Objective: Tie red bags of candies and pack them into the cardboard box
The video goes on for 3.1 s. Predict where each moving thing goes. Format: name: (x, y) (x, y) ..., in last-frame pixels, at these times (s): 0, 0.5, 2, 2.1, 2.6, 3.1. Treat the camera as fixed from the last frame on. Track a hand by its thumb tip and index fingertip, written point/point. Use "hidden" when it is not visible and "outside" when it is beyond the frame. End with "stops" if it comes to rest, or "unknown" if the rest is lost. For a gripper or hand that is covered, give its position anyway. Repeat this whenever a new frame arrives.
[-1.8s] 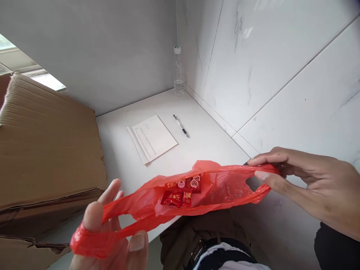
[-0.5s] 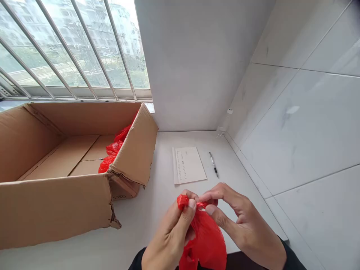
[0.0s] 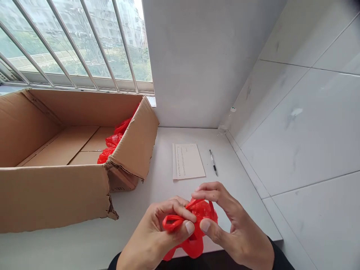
red plastic bag of candies: (192, 227) (193, 228) (189, 216) (191, 216) (184, 209) (180, 210)
left hand: (196, 221)/(198, 230) (186, 196)/(198, 199) (166, 218)/(174, 202) (167, 218)/(176, 204) (158, 213)/(163, 208) (180, 214)/(174, 198)
right hand: (203, 220)/(194, 200) (205, 231)/(202, 220) (212, 188)/(212, 201) (214, 184)/(213, 198) (213, 183)/(207, 190) (183, 216)/(180, 205)

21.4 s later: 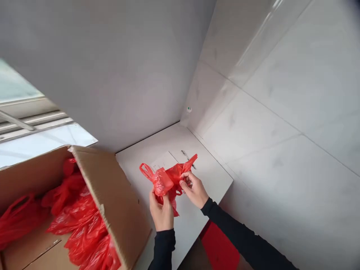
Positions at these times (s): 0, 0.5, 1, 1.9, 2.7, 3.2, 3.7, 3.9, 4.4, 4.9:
loose red plastic bag of candies: (163, 185) (169, 177) (175, 189) (188, 213) (189, 218) (189, 218) (189, 218) (192, 219) (190, 220) (192, 229)
knotted red plastic bag: (179, 174) (179, 165) (191, 181) (212, 204) (209, 203) (210, 202) (219, 209) (222, 208) stops
open cardboard box: (67, 214) (67, 214) (67, 214) (67, 214) hidden hidden outside stops
left hand: (166, 191)/(161, 187) (174, 177)/(164, 175) unknown
right hand: (183, 184)/(181, 184) (184, 173)/(182, 163) (200, 183)/(199, 183) (213, 194)/(208, 188) (214, 201)/(211, 198) (215, 199)/(214, 197) (215, 208)/(211, 204) (207, 209)/(201, 208) (215, 205)/(209, 193) (216, 205)/(214, 202)

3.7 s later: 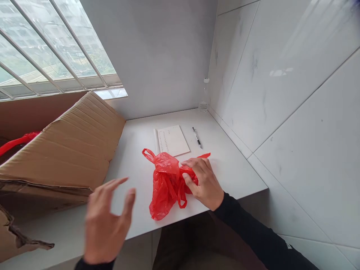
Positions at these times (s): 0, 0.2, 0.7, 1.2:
loose red plastic bag of candies: (164, 186) (167, 190) (164, 190) (156, 194)
left hand: (148, 188)/(142, 178) (156, 186)/(155, 184) (146, 192)/(147, 187) (113, 203)/(110, 192)
right hand: (187, 174)/(182, 164) (177, 173)/(166, 162) (191, 173)/(188, 155) (185, 165)/(186, 164)

